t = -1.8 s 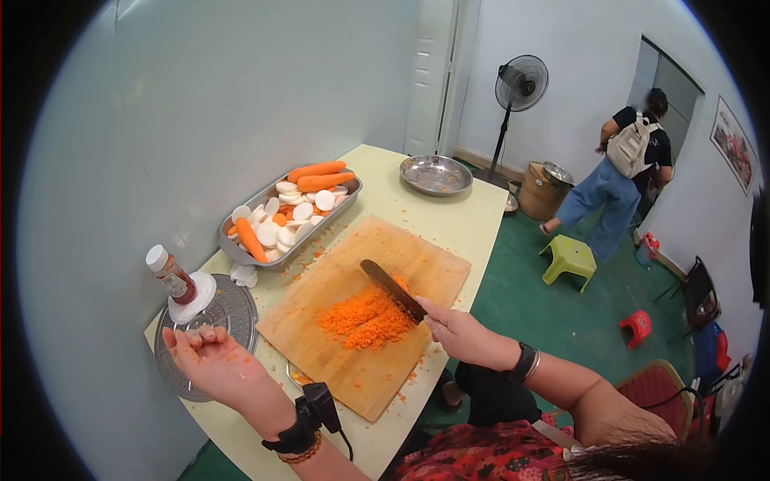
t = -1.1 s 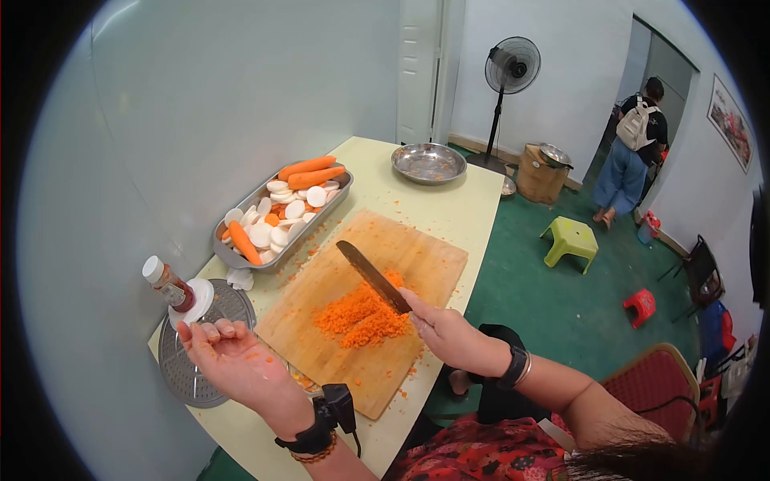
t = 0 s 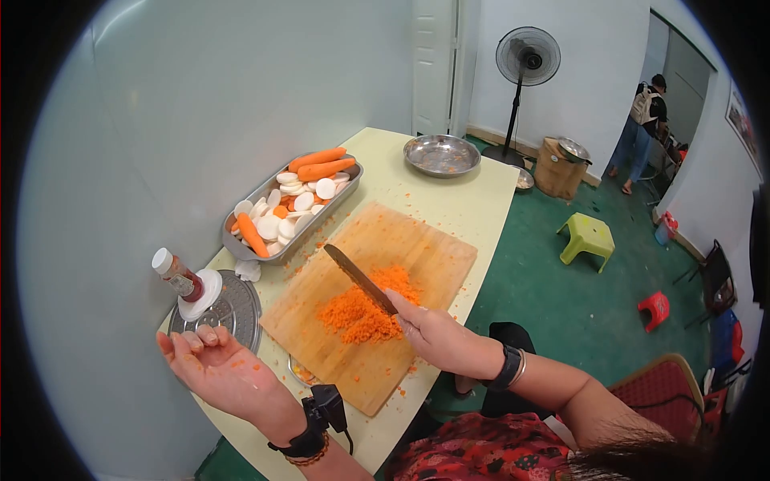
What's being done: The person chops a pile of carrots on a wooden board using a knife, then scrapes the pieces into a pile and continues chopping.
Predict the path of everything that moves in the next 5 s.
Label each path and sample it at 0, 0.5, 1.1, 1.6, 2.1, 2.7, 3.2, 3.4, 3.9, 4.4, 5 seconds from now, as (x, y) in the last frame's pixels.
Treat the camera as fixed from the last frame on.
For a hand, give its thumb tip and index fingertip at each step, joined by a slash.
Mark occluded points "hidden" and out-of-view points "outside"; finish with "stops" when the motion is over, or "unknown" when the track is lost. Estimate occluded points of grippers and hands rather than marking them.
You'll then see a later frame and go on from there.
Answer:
black kitchen knife: (367, 284) (365, 300) (357, 305) (335, 316) (360, 295) (368, 295) (373, 281) (375, 281) (378, 274) (387, 271) (400, 264)
left hand: (176, 343)/(165, 326) (171, 353)/(159, 334) (171, 358)/(157, 339) stops
right hand: (405, 324)/(391, 293) (400, 331)/(387, 301) (393, 337)/(380, 307) (381, 355)/(364, 322) (399, 333)/(384, 303) (402, 325)/(391, 296) (408, 318)/(395, 289) (410, 315)/(397, 287) (412, 307)/(400, 280) (420, 298)/(407, 270) (427, 288)/(415, 264)

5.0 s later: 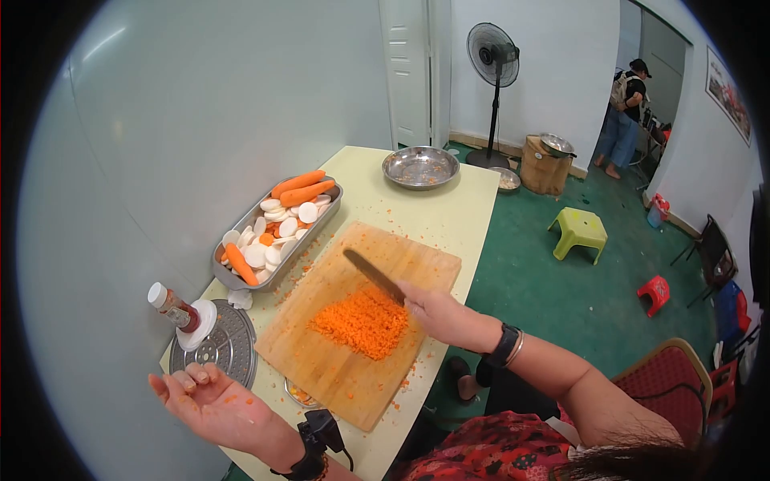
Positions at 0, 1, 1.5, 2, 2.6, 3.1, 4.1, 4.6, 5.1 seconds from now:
black kitchen knife: (380, 279) (365, 284) (361, 298) (349, 303) (357, 298) (349, 295) (349, 304) (346, 306) (331, 303)
right hand: (410, 300)/(396, 278) (399, 311)/(385, 287) (392, 318)/(379, 296) (389, 329)/(373, 304) (391, 319)/(375, 296) (389, 323)/(374, 298) (382, 324)/(367, 302) (381, 327)/(366, 305) (373, 332)/(354, 306)

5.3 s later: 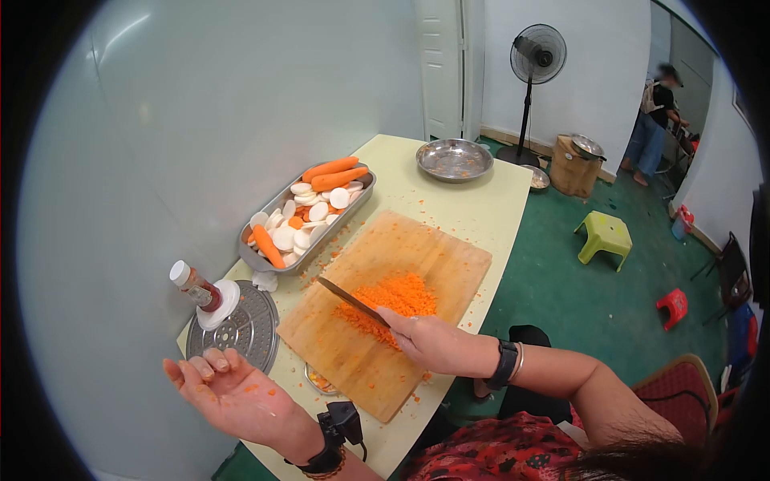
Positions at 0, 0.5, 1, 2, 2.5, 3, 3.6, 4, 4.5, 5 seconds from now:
black kitchen knife: (360, 305) (355, 306) (358, 308) (380, 295) (391, 284) (398, 271) (415, 283) (390, 284) (388, 294) (386, 303)
right hand: (401, 334)/(383, 306) (399, 340)/(381, 312) (402, 340)/(385, 312) (415, 320)/(402, 297) (423, 308)/(410, 287) (436, 300)/(421, 277) (443, 315)/(435, 286) (424, 323)/(412, 291) (422, 325)/(407, 296) (420, 329)/(403, 304)

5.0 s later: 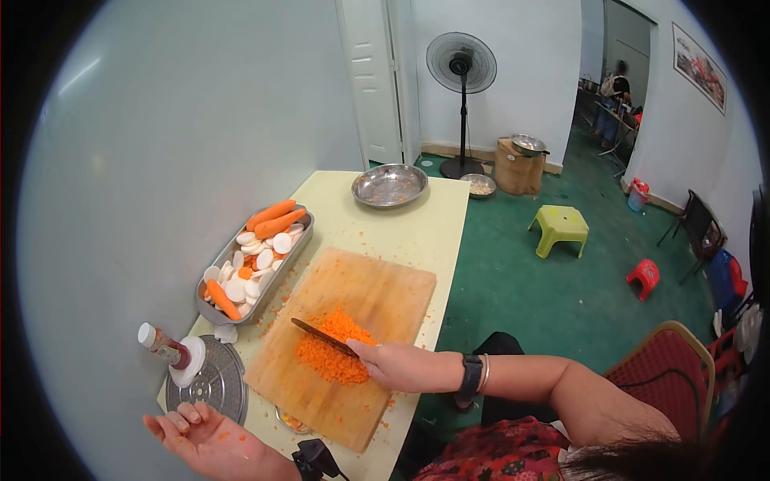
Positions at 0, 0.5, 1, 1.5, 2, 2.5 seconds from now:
black kitchen knife: (333, 342) (325, 347) (318, 344) (399, 310) (362, 331) (322, 321)
right hand: (370, 361)/(351, 340) (364, 364)/(346, 342) (363, 364)/(341, 342) (428, 327)/(415, 310) (388, 357)/(375, 335) (371, 350)/(351, 320)

